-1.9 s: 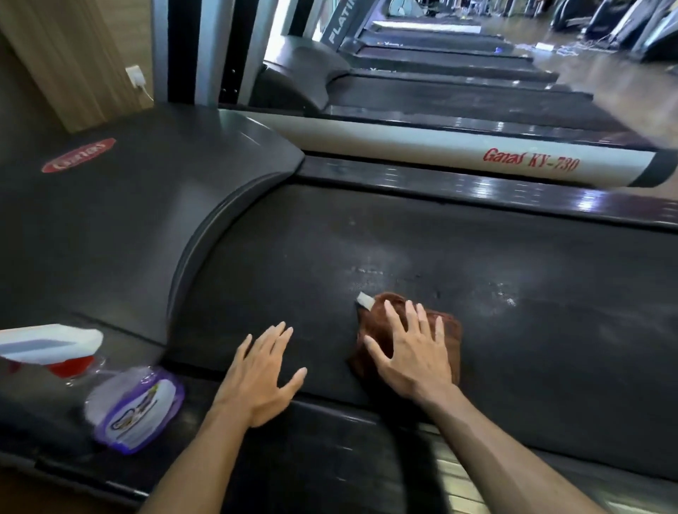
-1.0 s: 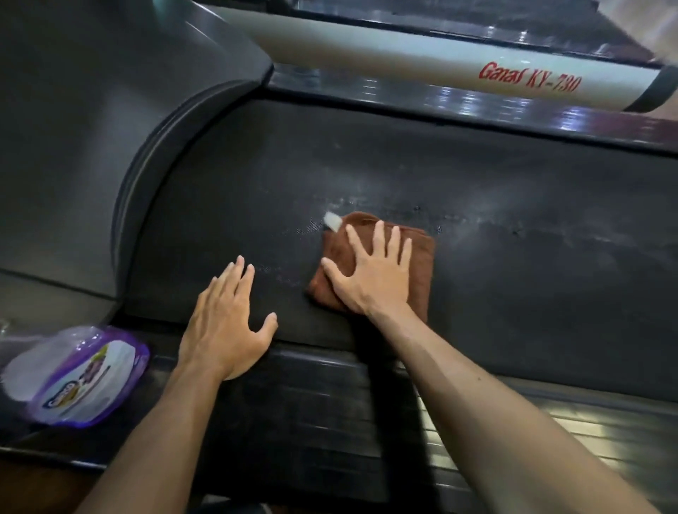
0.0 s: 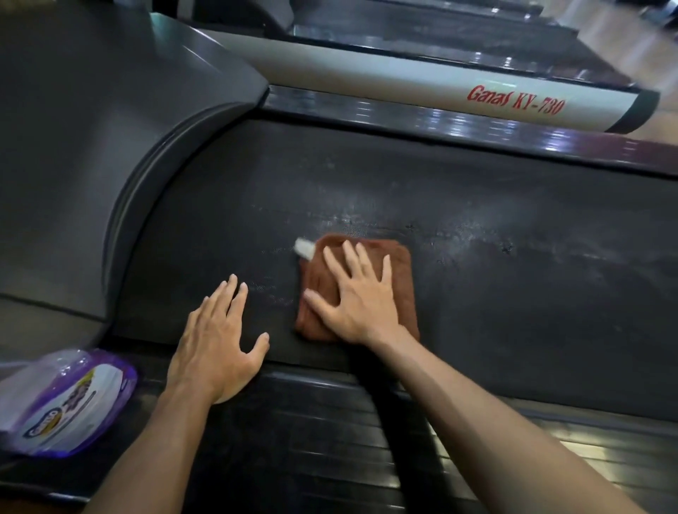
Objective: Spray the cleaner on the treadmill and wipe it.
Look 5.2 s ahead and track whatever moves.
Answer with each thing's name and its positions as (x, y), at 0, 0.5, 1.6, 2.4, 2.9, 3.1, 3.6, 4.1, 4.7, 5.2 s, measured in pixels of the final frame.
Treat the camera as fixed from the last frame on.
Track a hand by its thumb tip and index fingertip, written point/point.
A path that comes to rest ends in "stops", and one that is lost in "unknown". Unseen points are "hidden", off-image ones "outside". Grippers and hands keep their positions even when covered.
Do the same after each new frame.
folded brown cleaning cloth: (357, 289) (357, 291) (380, 320) (360, 279) (355, 280) (379, 313) (394, 312) (391, 308) (415, 281) (420, 280)
right hand: (311, 290)/(331, 249) (314, 288)/(334, 252) (332, 324)/(345, 276) (307, 277)/(333, 242) (302, 280)/(327, 242) (329, 313)/(347, 272) (344, 316)/(355, 275) (345, 302)/(365, 268) (365, 269)/(392, 245) (369, 268)/(398, 245)

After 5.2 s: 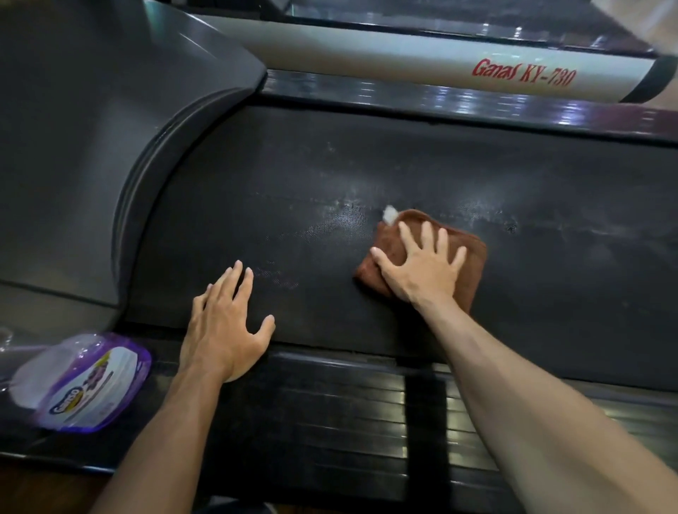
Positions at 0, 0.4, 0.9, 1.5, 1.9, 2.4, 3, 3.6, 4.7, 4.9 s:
folded brown cleaning cloth: (424, 261) (437, 271) (426, 256) (419, 276) (407, 254) (377, 264) (364, 281) (366, 269) (363, 253) (337, 279)
right hand: (372, 250)/(401, 226) (392, 252)/(426, 234) (377, 246)/(410, 225) (375, 274)/(390, 238) (366, 252)/(383, 221) (338, 270)/(339, 236) (322, 288)/(324, 253) (318, 269)/(343, 232) (305, 255)/(328, 224) (282, 294)/(295, 250)

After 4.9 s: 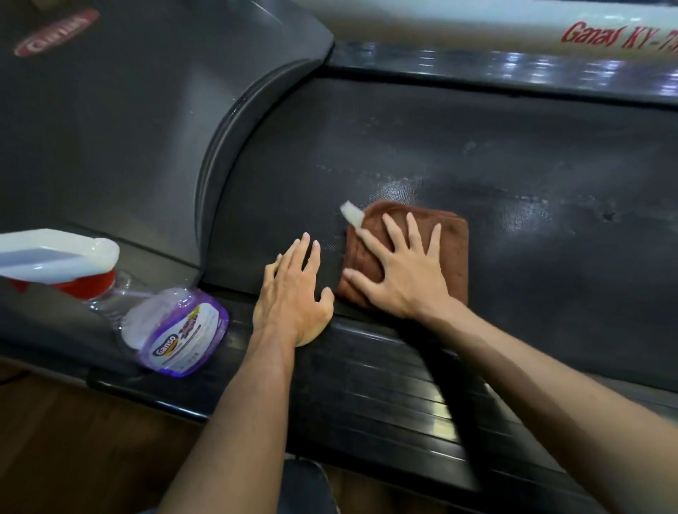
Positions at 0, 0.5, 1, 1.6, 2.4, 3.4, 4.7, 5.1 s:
folded brown cleaning cloth: (406, 259) (405, 249) (404, 232) (397, 238) (401, 239) (370, 245) (316, 244) (347, 248)
left hand: (328, 284)/(313, 235) (327, 283)/(313, 235) (327, 283)/(312, 236) (328, 283)/(314, 236) (373, 259)/(354, 216) (410, 243)/(409, 205) (350, 239)/(341, 205) (384, 242)/(375, 206)
right hand: (350, 269)/(363, 226) (349, 254)/(363, 219) (351, 232)/(364, 203) (345, 233)/(355, 204) (456, 241)/(465, 213) stops

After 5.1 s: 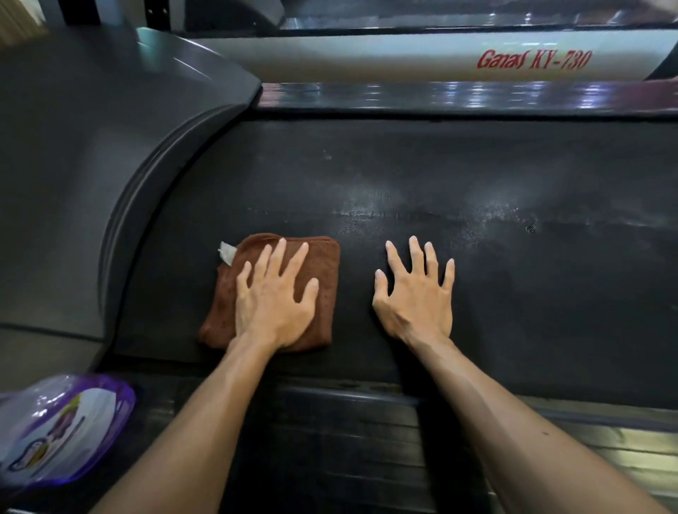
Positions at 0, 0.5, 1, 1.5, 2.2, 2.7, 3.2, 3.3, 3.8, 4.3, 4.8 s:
folded brown cleaning cloth: (274, 293) (277, 273) (281, 278) (222, 285) (249, 274) (208, 285) (183, 277) (178, 291) (232, 271) (222, 295) (183, 282)
left hand: (312, 282)/(301, 244) (315, 265)/(308, 230) (321, 268)/(317, 234) (260, 267)/(244, 235) (288, 259)/(275, 228) (248, 266)/(224, 237) (217, 256)/(197, 231) (212, 268)/(187, 243) (269, 253)/(252, 222) (261, 273)/(230, 245) (222, 257)/(191, 239)
right hand: (382, 271)/(393, 240) (382, 271)/(392, 239) (357, 266)/(360, 229) (339, 273)/(340, 240) stops

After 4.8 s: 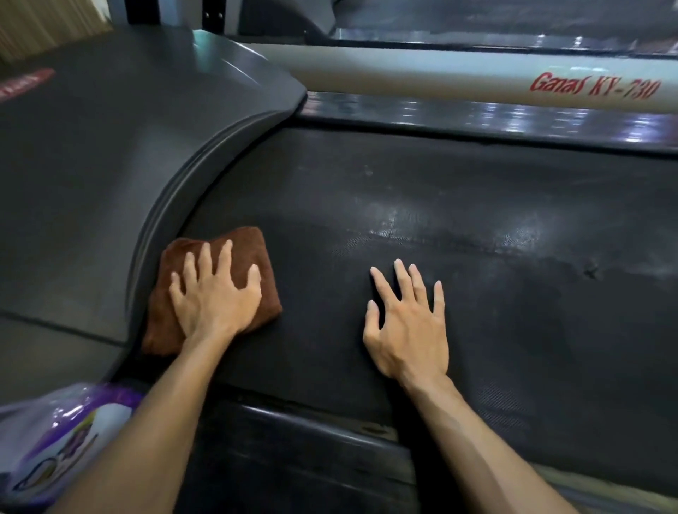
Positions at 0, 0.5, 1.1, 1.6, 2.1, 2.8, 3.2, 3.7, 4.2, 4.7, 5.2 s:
folded brown cleaning cloth: (210, 290) (258, 257) (291, 253) (238, 294) (282, 253) (251, 263) (297, 263) (308, 297) (309, 296) (441, 270) (456, 285)
left hand: (252, 268)/(223, 246) (299, 243)/(278, 216) (330, 243)/(314, 215) (280, 275)/(256, 244) (322, 243)/(308, 214) (291, 250)/(275, 222) (334, 252)/(329, 223) (332, 276)/(334, 245) (247, 279)/(252, 257) (301, 296)/(301, 261) (304, 297)/(303, 260)
right hand: (373, 302)/(378, 265) (373, 302)/(376, 266) (373, 302)/(377, 265) (374, 301)/(378, 265) (372, 301)/(383, 265) (375, 301)/(383, 262) (374, 300)/(388, 261) (386, 291)/(396, 260) (280, 274)/(290, 247) (403, 258)/(432, 234) (414, 264)/(430, 239)

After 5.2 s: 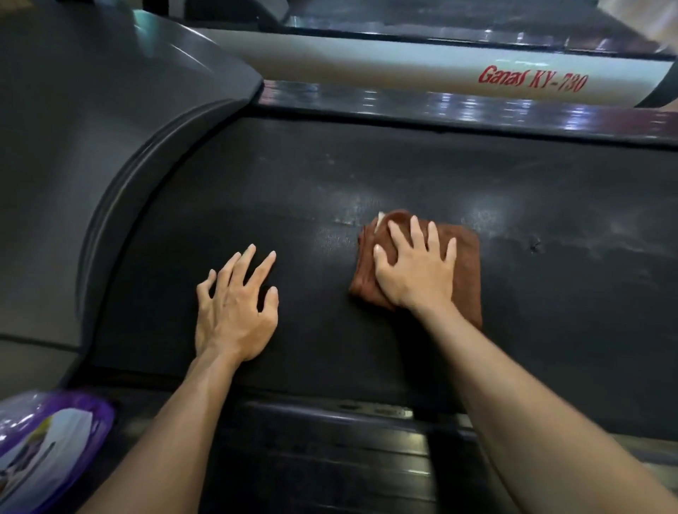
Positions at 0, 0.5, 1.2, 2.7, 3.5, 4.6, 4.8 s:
folded brown cleaning cloth: (418, 266) (440, 257) (406, 278) (416, 279) (393, 229) (465, 244) (491, 283)
left hand: (273, 286)/(269, 250) (277, 291)/(268, 249) (278, 290)/(268, 249) (278, 289)/(268, 251) (277, 292)/(268, 252) (380, 293)/(368, 246) (380, 293)/(368, 249)
right hand: (379, 247)/(393, 223) (398, 238)/(417, 219) (360, 272)/(366, 239) (368, 273)/(368, 241) (350, 217)/(367, 196) (418, 239)/(422, 210) (443, 280)/(439, 243)

